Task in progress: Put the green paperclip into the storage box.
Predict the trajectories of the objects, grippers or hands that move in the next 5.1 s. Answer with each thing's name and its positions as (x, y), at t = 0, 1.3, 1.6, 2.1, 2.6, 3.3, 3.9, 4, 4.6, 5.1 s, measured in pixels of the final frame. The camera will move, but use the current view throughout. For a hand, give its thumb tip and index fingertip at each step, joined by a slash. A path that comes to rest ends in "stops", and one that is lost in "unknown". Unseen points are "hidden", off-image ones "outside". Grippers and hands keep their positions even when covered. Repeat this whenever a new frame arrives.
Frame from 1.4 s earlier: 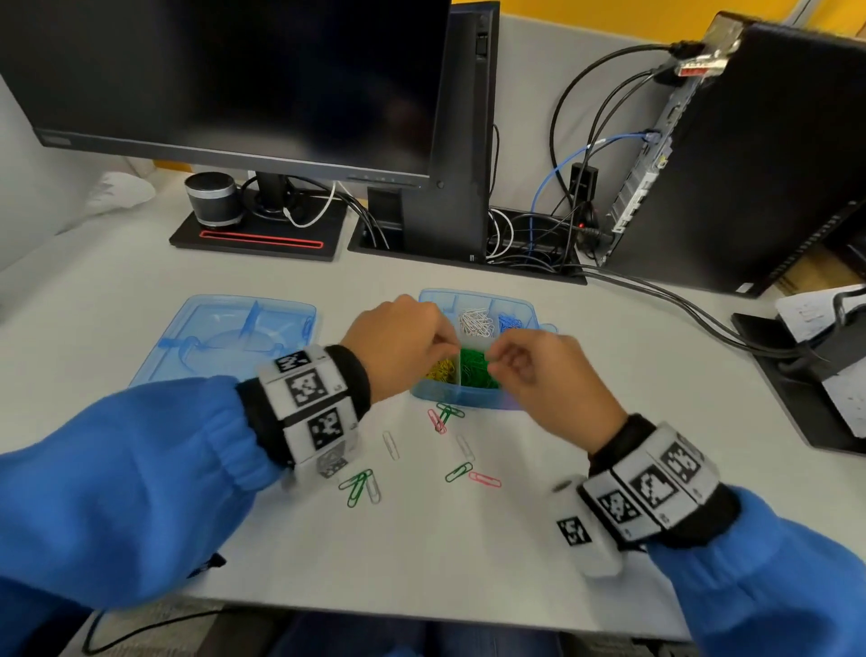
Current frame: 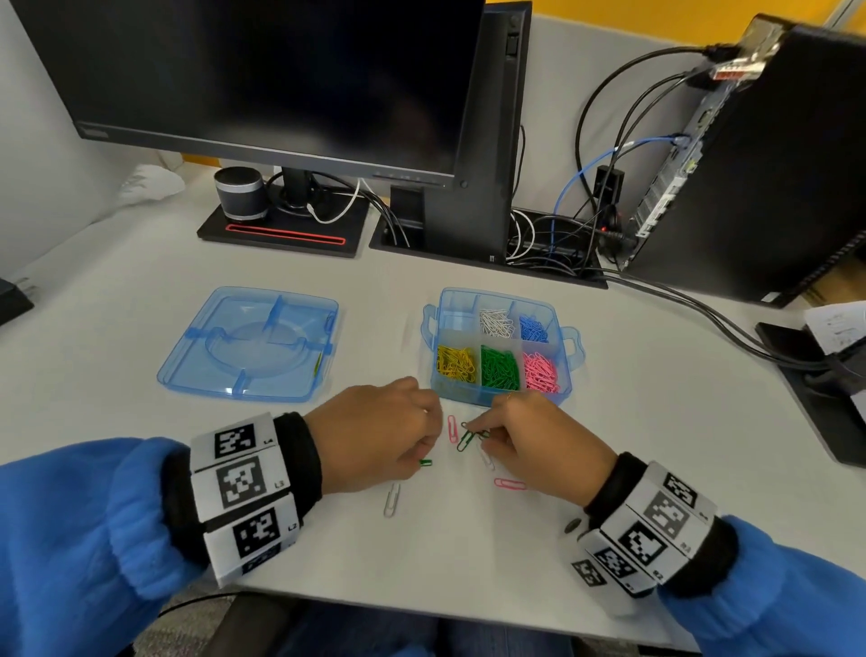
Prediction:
green paperclip: (465, 440) (516, 441) hidden hidden hidden hidden hidden hidden hidden hidden
green paperclip: (424, 463) (475, 452) (478, 457) (476, 458) hidden hidden hidden hidden hidden hidden
left hand: (427, 449)/(422, 451) (467, 442)/(463, 429) (471, 452)/(466, 436) (466, 443)/(461, 439) (487, 409)/(486, 404) (483, 381)/(492, 383) (436, 432)/(436, 438) (436, 419)/(433, 422) (372, 435)/(371, 426) (384, 429)/(373, 425)
right hand: (480, 433)/(458, 420) (522, 442)/(529, 444) (518, 346)/(506, 346) (563, 340)/(548, 342) (585, 372)/(543, 366) (526, 462)/(525, 451) (506, 487)/(521, 488) (511, 475)/(523, 480) (571, 347)/(560, 343) (585, 348)/(579, 350)

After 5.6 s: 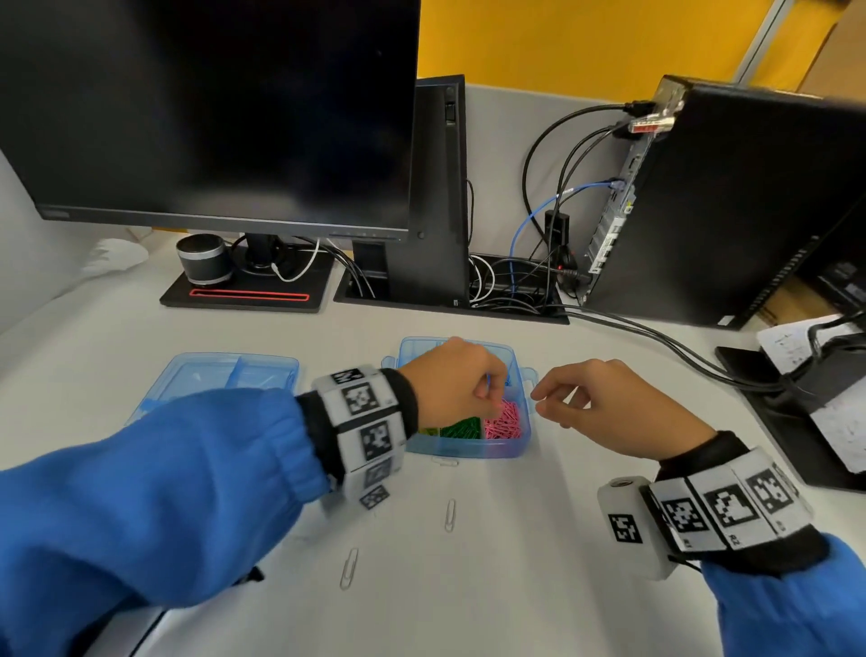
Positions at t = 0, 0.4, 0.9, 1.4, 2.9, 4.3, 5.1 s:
white paperclip: (349, 568) (349, 568) (349, 568) (360, 559) (442, 497) hidden hidden
white paperclip: (449, 515) (449, 515) (449, 515) (449, 515) (464, 501) hidden hidden
white paperclip: (299, 542) (299, 542) (299, 542) (353, 545) hidden hidden hidden
left hand: (502, 408)/(492, 404) (496, 399)/(479, 372) (293, 563)/(268, 542) (362, 592)/(335, 506) (435, 486)/(443, 480) (441, 502)/(439, 494) (448, 354)/(453, 346)
right hand: (535, 404)/(528, 402) (516, 428)/(513, 434) (462, 522)/(459, 503) (457, 523)/(448, 463) (484, 497)/(485, 507) (472, 437)/(483, 447) (487, 441)/(481, 452)

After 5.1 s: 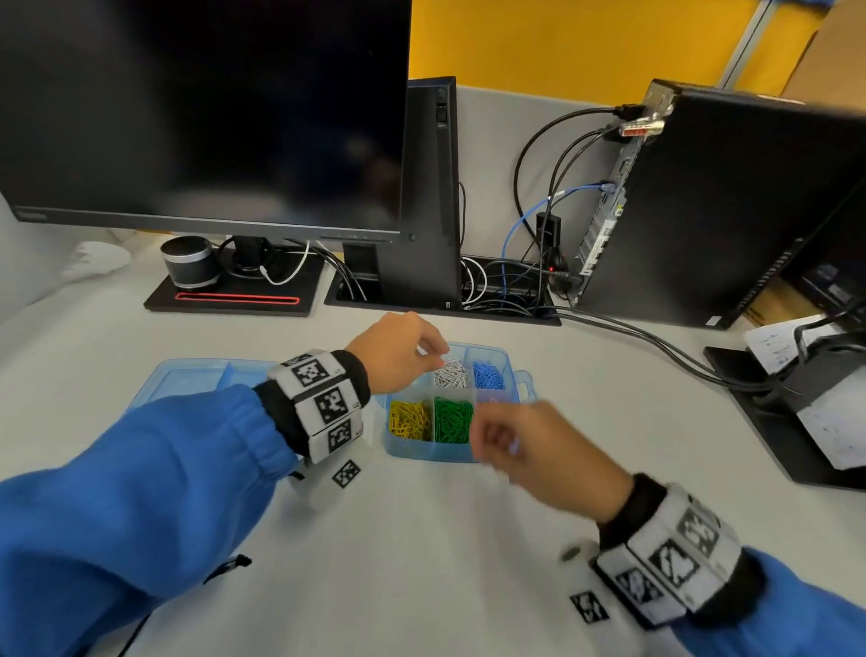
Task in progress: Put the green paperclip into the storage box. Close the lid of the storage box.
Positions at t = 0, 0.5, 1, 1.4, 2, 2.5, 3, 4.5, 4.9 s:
translucent blue box lid: (200, 382) (200, 382) (200, 382) (245, 423) (260, 322) hidden (300, 368) (566, 303) (557, 302)
yellow paperclip: hidden hidden hidden hidden hidden hidden (326, 367) (482, 319) hidden
left hand: (442, 359)/(447, 350) (412, 379)/(420, 379) (321, 403)/(310, 361) (295, 451)/(268, 401) (286, 339)/(298, 320) (336, 351)/(361, 332) (356, 441)/(398, 425) (453, 314)/(461, 313) (463, 322)/(475, 299)
right hand: (483, 447)/(478, 458) (471, 389)/(464, 379) (533, 421)/(529, 387) (526, 426)/(527, 393) (530, 421)/(526, 393) (529, 391)/(527, 378) (451, 377)/(433, 361) (582, 351)/(575, 331) (562, 357)/(557, 336)

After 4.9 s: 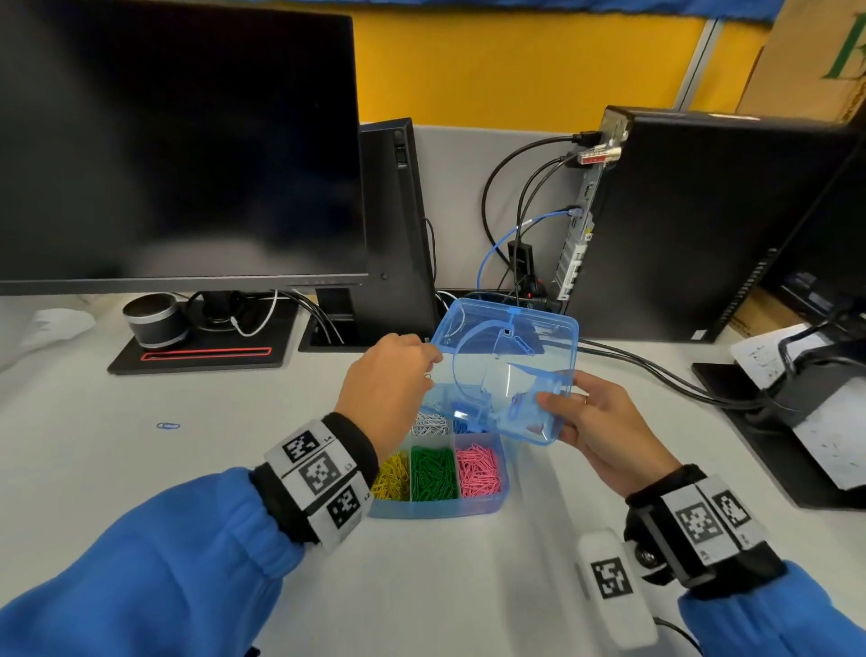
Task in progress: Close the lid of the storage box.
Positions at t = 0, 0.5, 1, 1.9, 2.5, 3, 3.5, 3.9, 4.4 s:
translucent blue box lid: (503, 370) (494, 383) (497, 377) (479, 381) (465, 391) (545, 347) (530, 356) (506, 367) (496, 386)
left hand: (434, 368)/(445, 342) (424, 396)/(432, 390) (396, 403)/(390, 403) (187, 440)/(201, 433) (366, 371)/(372, 381) (426, 400)/(431, 406) (513, 381)/(504, 366) (510, 409)/(500, 408) (518, 347)/(524, 322)
right hand: (539, 397)/(532, 374) (529, 405)/(523, 384) (537, 401)/(531, 381) (525, 398)/(517, 376) (512, 408)/(505, 386) (584, 373)/(577, 352) (552, 386)/(551, 365) (537, 401)/(535, 380) (519, 405)/(514, 382)

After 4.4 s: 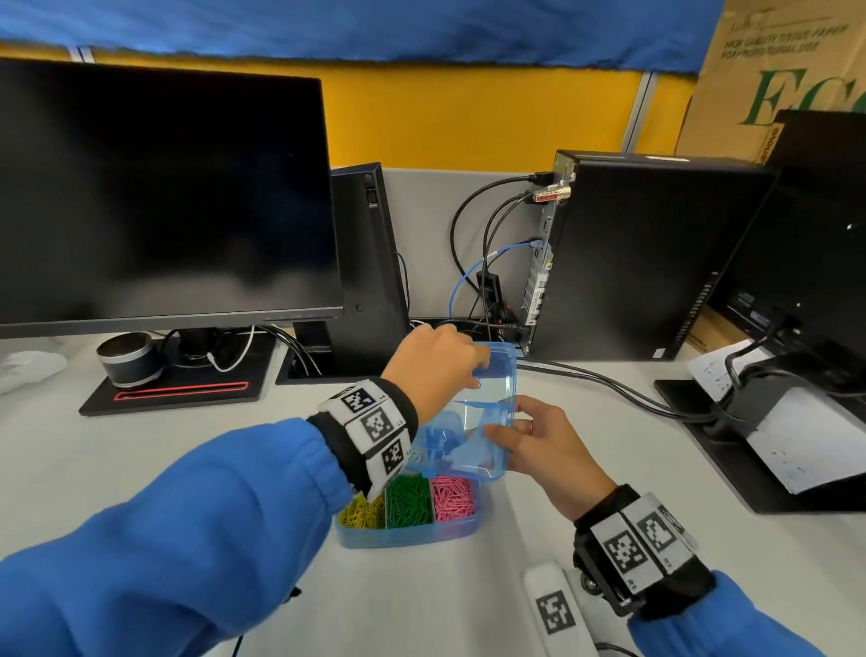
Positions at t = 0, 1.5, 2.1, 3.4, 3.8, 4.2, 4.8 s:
translucent blue box lid: (463, 410) (427, 426) (404, 464) (406, 476) stops
left hand: (485, 372)/(489, 348) (339, 371)/(357, 405) (354, 451)/(343, 406) (354, 428)/(364, 425) (355, 430)/(389, 412) (358, 432)/(392, 403) (372, 428)/(392, 405)
right hand: (487, 427)/(482, 406) (472, 493)/(430, 440) (434, 495)/(429, 420) (449, 410)/(454, 437) (445, 413)/(449, 426) (411, 494)/(407, 437) (468, 529)/(429, 500)

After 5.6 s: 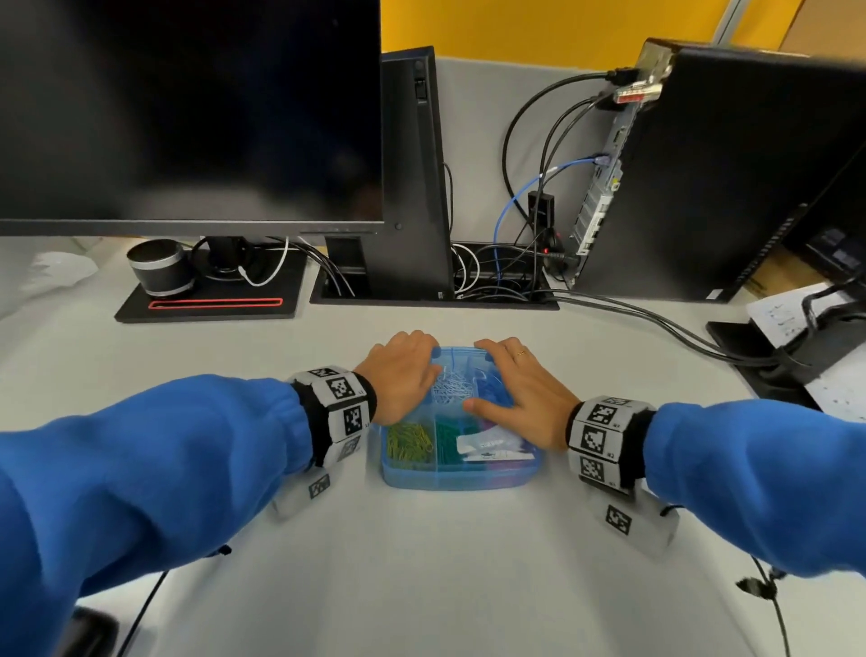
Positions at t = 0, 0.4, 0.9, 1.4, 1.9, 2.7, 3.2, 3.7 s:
left hand: (438, 362)/(433, 352) (426, 326)/(400, 320) (402, 403)/(381, 411) (397, 405)/(374, 406) (408, 404)/(381, 394) (515, 454)/(528, 350) (426, 373)/(416, 348) (418, 368)/(415, 342)
right hand: (462, 401)/(474, 343) (471, 368)/(510, 325) (505, 401)/(524, 412) (501, 397)/(538, 419) (504, 396)/(527, 411) (504, 396)/(531, 413) (484, 445)/(500, 335) (458, 461)/(451, 369)

